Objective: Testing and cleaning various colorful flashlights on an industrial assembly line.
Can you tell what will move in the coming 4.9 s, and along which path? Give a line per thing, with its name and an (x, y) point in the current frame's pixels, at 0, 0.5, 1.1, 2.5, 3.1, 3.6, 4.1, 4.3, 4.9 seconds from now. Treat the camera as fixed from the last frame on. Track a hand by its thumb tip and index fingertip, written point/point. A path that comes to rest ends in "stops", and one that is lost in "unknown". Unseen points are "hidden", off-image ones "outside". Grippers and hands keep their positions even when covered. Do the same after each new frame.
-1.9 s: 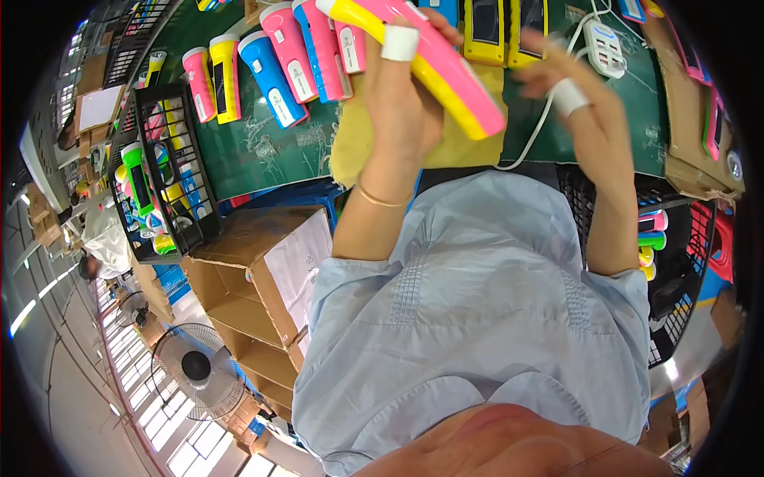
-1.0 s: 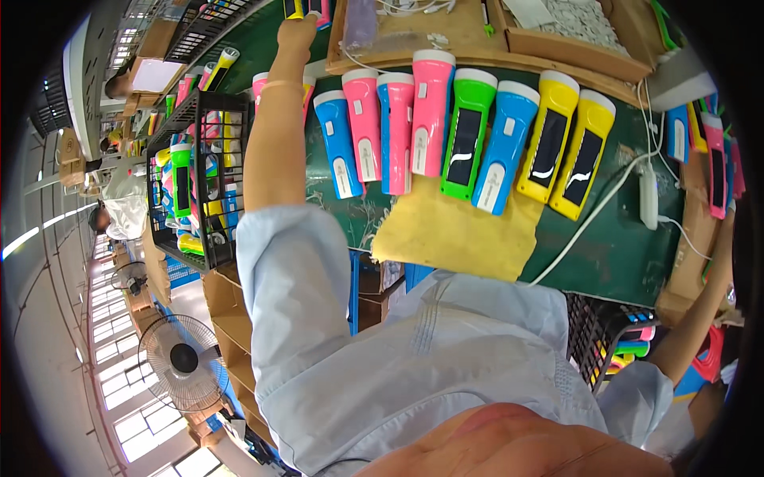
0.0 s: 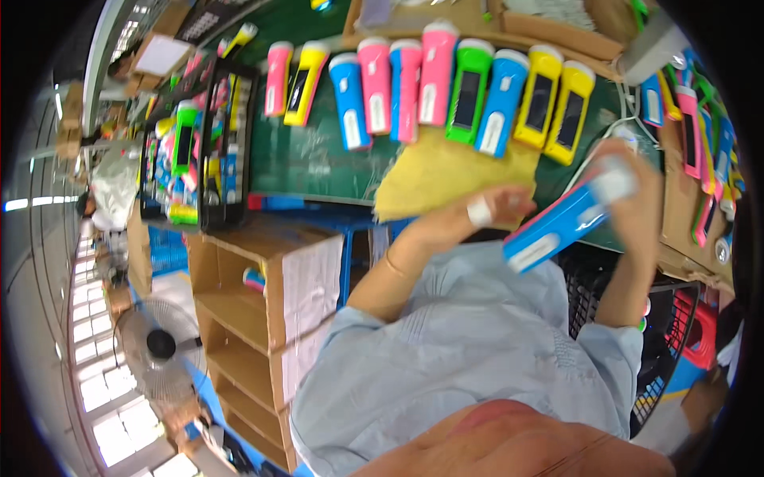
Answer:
blue and pink flashlight: (567, 218) (505, 181) (484, 121) (511, 178) (523, 218) (519, 193) (508, 165) (505, 162) (514, 153)
white charging cable: (581, 173) (581, 173) (550, 213) (566, 202) (562, 206) (565, 204) (554, 215) (550, 220) (548, 221)
left hand: (491, 203)/(527, 193) (505, 134)/(536, 158) (498, 66)/(453, 44) (538, 197)/(520, 147) (541, 229)/(535, 192) (536, 211)/(534, 160) (539, 181)/(518, 136) (533, 179)/(510, 136) (543, 177)/(515, 128)
right hand: (593, 177)/(595, 164) (573, 184)/(570, 155) (563, 176)/(555, 161) (587, 167)/(569, 146) (538, 157)/(531, 152) (575, 124)/(561, 107) (544, 168)/(541, 168) (542, 167)/(545, 174) (542, 158)/(547, 158)

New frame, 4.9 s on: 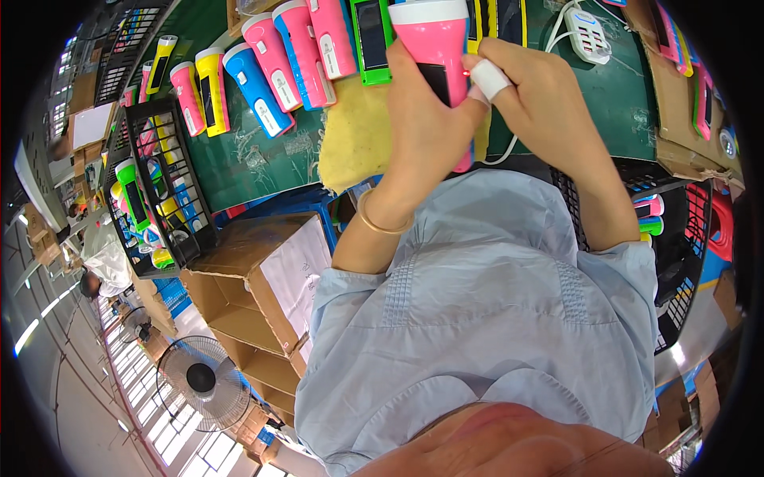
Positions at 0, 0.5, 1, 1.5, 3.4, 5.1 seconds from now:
blue and pink flashlight: (441, 76) (417, 55) (415, 64) (409, 60) hidden hidden
blue and yellow flashlight: hidden hidden hidden hidden outside (407, 51)
white charging cable: (513, 141) (512, 144) (545, 59) (540, 69) (551, 75) (521, 123)
left hand: (487, 92)/(431, 47) (369, 29)/(409, 22) (318, 47)/(409, 26) (320, 36)/(402, 17) outside outside
right hand: (474, 70)/(482, 68) (499, 95)/(474, 92) (446, 90)/(448, 63) (429, 80)/(432, 64) unknown

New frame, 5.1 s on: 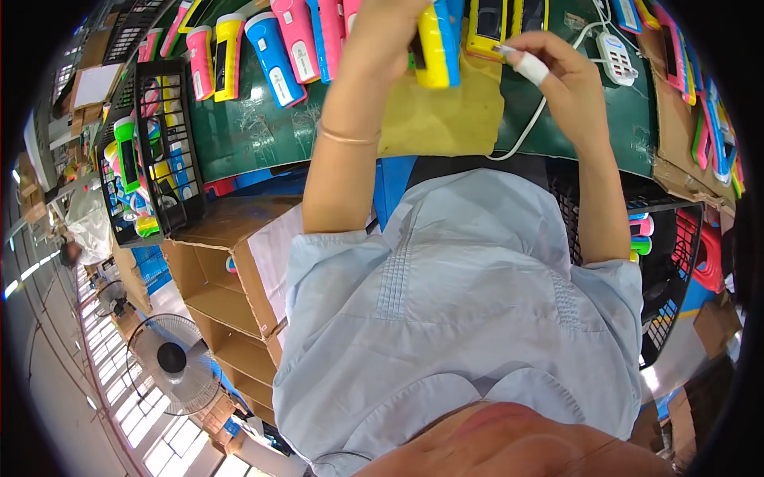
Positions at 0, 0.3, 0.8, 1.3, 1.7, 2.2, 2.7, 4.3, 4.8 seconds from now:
blue and yellow flashlight: (437, 38) (456, 63) (426, 63) (440, 75) (452, 87) (460, 109) (461, 88) (469, 108) (481, 45)
white charging cable: (531, 123) (531, 128) (549, 81) (554, 72) (524, 135) (522, 137) (528, 136) (558, 76) (551, 57)
left hand: outside outside/(458, 16) (350, 27)/(430, 7) (422, 46)/(452, 32) (468, 69)/(467, 49) (478, 93)/(474, 82) (496, 105)/(462, 56) (498, 144)/(494, 71) (444, 56)/(443, 11)
right hand: (509, 58)/(502, 47) (496, 92)/(492, 89) (482, 168)/(469, 143) (492, 121)/(486, 95) (526, 107)/(509, 111) (531, 116)/(517, 120) (505, 90)/(496, 90) (495, 115)/(501, 73) (522, 92)/(535, 75)

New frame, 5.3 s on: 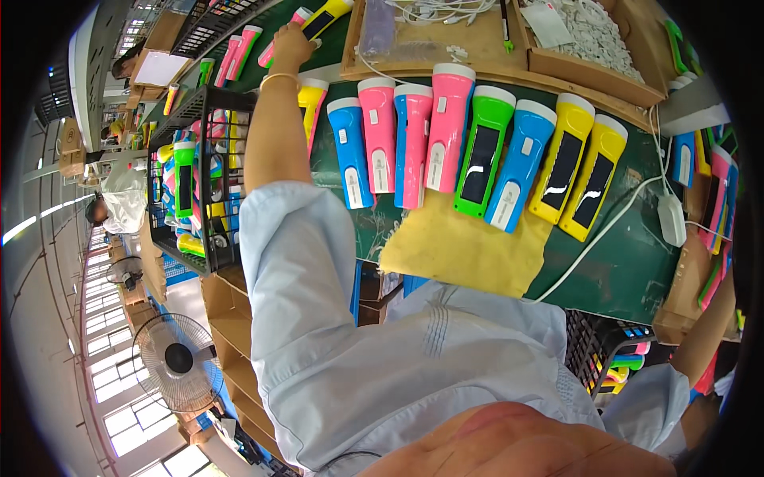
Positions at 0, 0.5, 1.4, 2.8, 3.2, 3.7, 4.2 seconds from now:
blue and yellow flashlight: (325, 18) (355, 45) (514, 323) (524, 287) (514, 298) (518, 337) (523, 310)
white charging cable: (591, 244) (591, 244) (591, 244) (547, 296) (583, 260) (587, 240) (545, 285)
left hand: (309, 42)/(290, 27) (312, 57)/(353, 61) (515, 231)/(538, 228) (534, 170)/(546, 173) (466, 153)/(524, 166) (502, 345)/(536, 270) (526, 284)/(512, 221)

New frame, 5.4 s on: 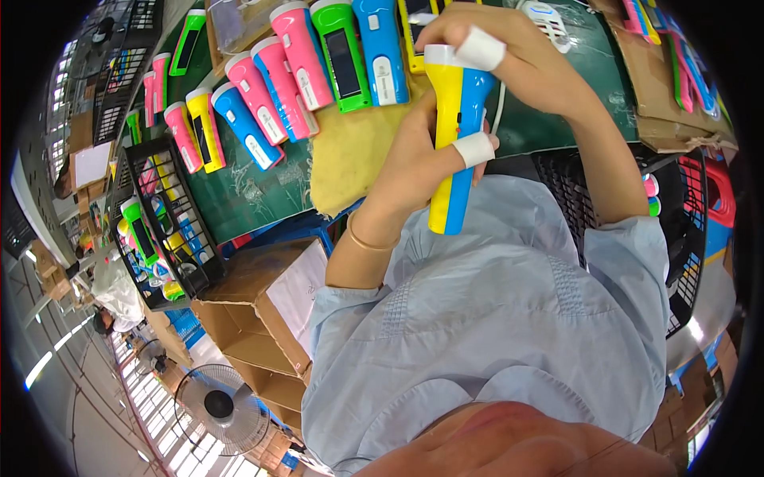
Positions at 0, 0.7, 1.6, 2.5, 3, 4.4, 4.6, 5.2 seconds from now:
blue and yellow flashlight: (457, 137) (503, 180) (437, 66) hidden hidden hidden hidden hidden
pink and green flashlight: hidden hidden hidden (179, 26) (146, 28) (417, 123) (417, 128) (387, 107)
white charging cable: (499, 107) (512, 28) (508, 40) (525, 93) (525, 93) (493, 128) (494, 131) (504, 123)
left hand: (493, 145)/(475, 106) (516, 187)/(536, 154) (392, 49)/(409, 11) (188, 52)/(172, 55) (161, 52)/(155, 53) (390, 78)/(438, 70) (400, 85)/(433, 78) (376, 47)/(374, 30)
right hand: (451, 43)/(433, 39) (520, 89)/(486, 88) (481, 103)/(498, 69) unknown

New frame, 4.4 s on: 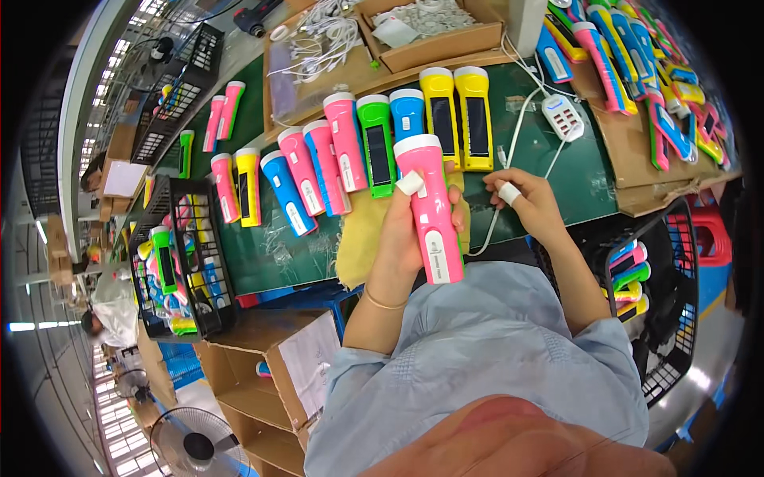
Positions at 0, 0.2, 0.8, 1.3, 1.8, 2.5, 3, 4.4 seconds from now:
pink and green flashlight: (432, 209) (432, 212) (418, 184) (425, 189) (402, 190) (405, 214) (440, 210) (423, 188)
white charging cable: (494, 217) (495, 220) (503, 212) (497, 222) (503, 188) (494, 229) (493, 230) (499, 219)
left hand: (414, 172)/(450, 167) (421, 178)/(446, 174) (406, 146)/(404, 130) (391, 153)/(420, 139) (341, 164)/(390, 136) (385, 196)/(415, 155) (443, 204)/(447, 177) (386, 154)/(416, 153)
right hand: (500, 184)/(487, 182) (503, 183)/(492, 171) (483, 185)/(474, 174) (464, 209)/(461, 201) (469, 284)/(462, 279) (485, 206)/(478, 204) (488, 202)/(486, 209) (489, 187)/(466, 171)

